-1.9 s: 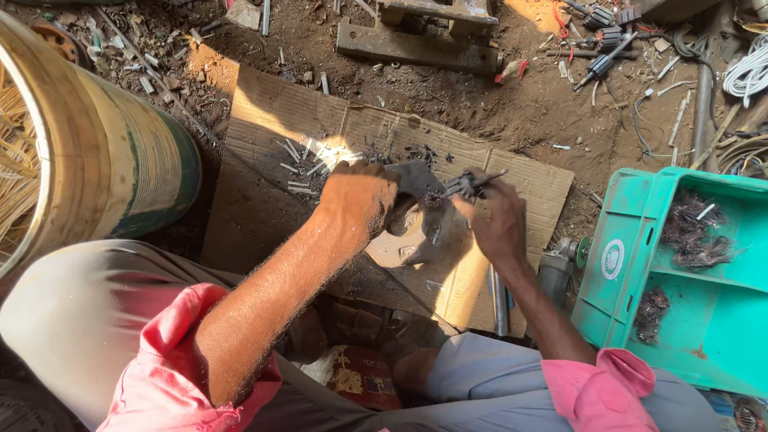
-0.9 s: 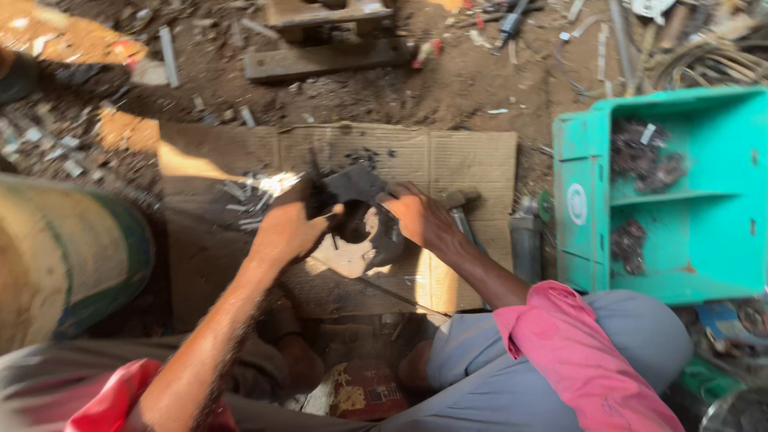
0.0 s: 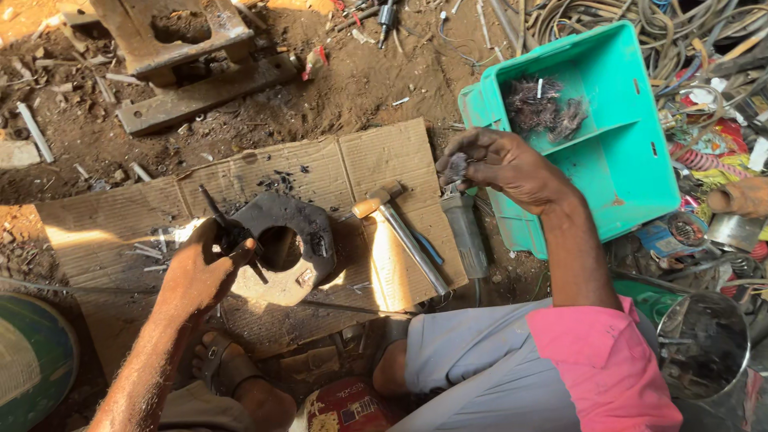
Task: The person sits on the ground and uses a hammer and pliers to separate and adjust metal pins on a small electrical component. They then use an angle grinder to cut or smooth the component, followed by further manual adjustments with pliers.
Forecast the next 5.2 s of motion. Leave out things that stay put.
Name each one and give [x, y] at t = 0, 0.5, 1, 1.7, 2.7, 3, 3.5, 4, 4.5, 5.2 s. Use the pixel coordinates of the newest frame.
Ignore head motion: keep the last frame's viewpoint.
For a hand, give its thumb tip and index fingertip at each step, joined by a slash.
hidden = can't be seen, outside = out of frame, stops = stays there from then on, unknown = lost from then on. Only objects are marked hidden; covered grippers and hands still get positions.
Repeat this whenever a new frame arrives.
small motor armature with shaft: [230, 235] [223, 225] [275, 266] [304, 180] [308, 190] [306, 217] [308, 196] [312, 200] [305, 197] [314, 215]
left hand: [253, 245]/[233, 235] [235, 243]/[222, 268] [251, 243]/[274, 254] [221, 282]/[222, 275] [232, 314]/[220, 275] [237, 311]/[216, 288] [242, 304]/[220, 278] [233, 310]/[239, 251] [235, 294]/[239, 260] [239, 276]/[236, 270]
right hand: [461, 174]/[449, 152] [592, 104]/[605, 69] [298, 291]/[273, 232] [294, 200]/[296, 169] [308, 214]/[310, 181] [300, 230]/[297, 196] [307, 218]/[308, 193] [304, 226]/[314, 190] [296, 226]/[311, 191] [296, 232]/[320, 215]

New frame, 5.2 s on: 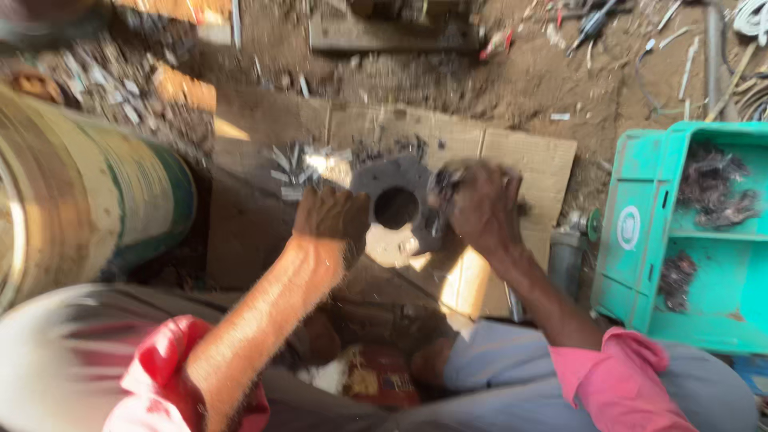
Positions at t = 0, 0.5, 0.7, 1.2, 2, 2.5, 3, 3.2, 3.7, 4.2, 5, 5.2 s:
small motor armature with shaft: [446, 187] [446, 182] [467, 165] [451, 176] [441, 183] [466, 165] [457, 167] [446, 178] [448, 175] [447, 168] [439, 178] [417, 192]
left hand: [356, 215]/[356, 208] [349, 218]/[352, 203] [355, 216]/[354, 210] [355, 223]/[354, 211] [337, 237]/[356, 188] [318, 237]/[361, 194] [336, 238]/[355, 195] [340, 239]/[349, 198] [340, 239]/[338, 205] [345, 221]/[364, 194] [434, 219]/[433, 159] [425, 218]/[416, 166]
right hand: [424, 196]/[449, 189] [424, 201]/[450, 186] [440, 194]/[455, 179] [429, 200]/[454, 172] [422, 206]/[449, 169] [444, 190]/[473, 159] [440, 192]/[464, 158] [448, 196]/[452, 174] [449, 197]/[461, 181] [446, 191]/[456, 172] [422, 199]/[450, 136] [441, 177]/[453, 137]

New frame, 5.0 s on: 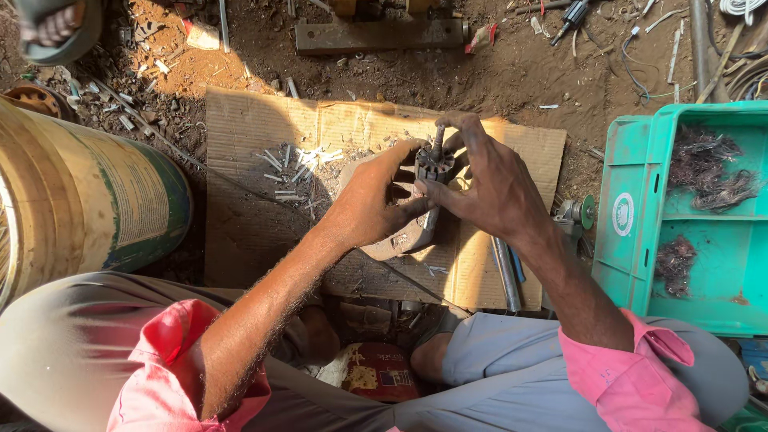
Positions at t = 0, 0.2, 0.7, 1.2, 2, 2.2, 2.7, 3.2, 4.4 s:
small motor armature with shaft: [433, 166] [413, 182] [370, 171] [359, 173] [364, 172] [365, 168] [358, 178] [367, 168] [401, 192]
coiled bundle of copper wire: hidden hidden [423, 183] [439, 206] [454, 216] [454, 215] [460, 198] outside hidden
left hand: [429, 206]/[427, 148] [421, 207]/[411, 157] [393, 186]/[363, 158] [378, 184]/[356, 171] [387, 185]/[363, 167] [384, 183]/[362, 168] [345, 168]/[354, 169] [354, 162]/[370, 160] [415, 194]/[393, 192]
right hand: [416, 186]/[443, 124] [435, 164]/[447, 127] [417, 198]/[431, 180] [440, 187]/[434, 175] [454, 211]/[439, 197] [443, 242]/[431, 204] [447, 220]/[441, 180] outside [429, 219]/[430, 204]

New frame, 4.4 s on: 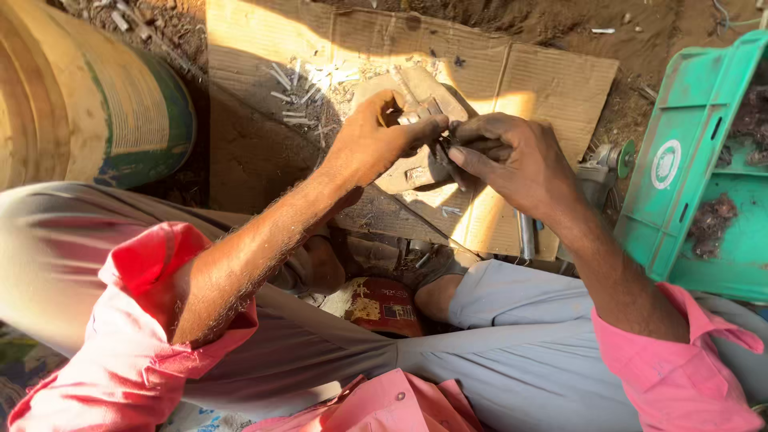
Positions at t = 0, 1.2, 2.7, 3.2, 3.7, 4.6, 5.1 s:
small motor armature with shaft: [426, 124] [426, 127] [421, 131] [416, 132] [403, 126] [416, 135] [416, 142]
dark tangle of copper wire: hidden hidden hidden hidden [431, 148] [442, 164] [439, 172]
left hand: [441, 124]/[416, 126] [437, 125]/[419, 139] [450, 154]/[453, 64] [439, 133]/[423, 76] [411, 103]/[403, 77] [417, 111]/[423, 73] [413, 125]/[420, 87]
right hand: [455, 155]/[458, 140] [453, 150]/[458, 142] [440, 172]/[448, 145] [444, 160]/[448, 137] [457, 146]/[458, 135] [450, 158]/[443, 150] [446, 160]/[440, 146]

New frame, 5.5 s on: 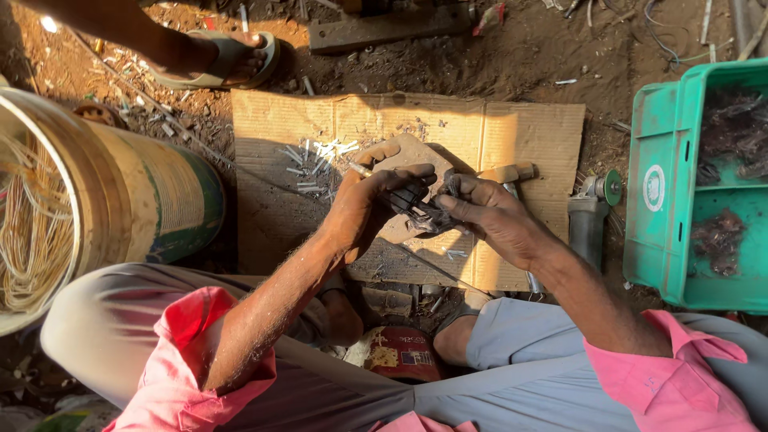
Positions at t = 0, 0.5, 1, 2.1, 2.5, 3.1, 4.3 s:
small motor armature with shaft: [406, 194] [394, 173] [406, 180] [425, 200] [413, 209] [410, 206] [424, 227]
dark tangle of copper wire: [432, 216] [435, 190] [460, 179] [463, 165] [583, 92] hidden hidden
left hand: [390, 177]/[399, 144] [375, 148]/[395, 150] [378, 154]/[390, 158] [436, 222]/[407, 202] [425, 225]/[406, 210] [427, 222]/[408, 202] [437, 258]/[436, 219]
right hand: [445, 201]/[434, 207] [475, 184]/[438, 189] [446, 200]/[448, 188] [442, 176]/[457, 168] [550, 114]/[572, 95] outside [445, 232]/[444, 224]

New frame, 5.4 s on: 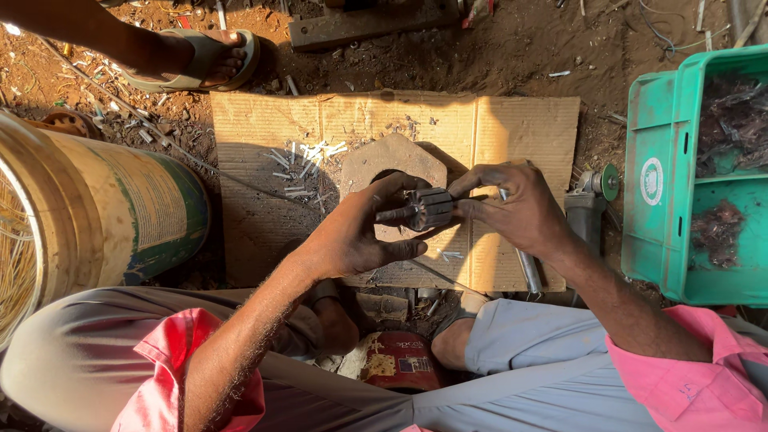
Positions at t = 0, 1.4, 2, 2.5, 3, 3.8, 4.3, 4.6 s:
left hand: [424, 252]/[423, 185] [424, 235]/[428, 192] [426, 238]/[428, 199] [417, 237]/[425, 192] [428, 234]/[422, 192] [412, 227]/[423, 184] [427, 228]/[423, 182] [418, 224]/[427, 181]
right hand: [455, 212]/[454, 197] [459, 236]/[452, 199] [454, 232]/[452, 206] [456, 230]/[451, 214] [454, 211]/[464, 201] [460, 217]/[451, 208] [454, 211]/[459, 195] [461, 214]/[444, 194]

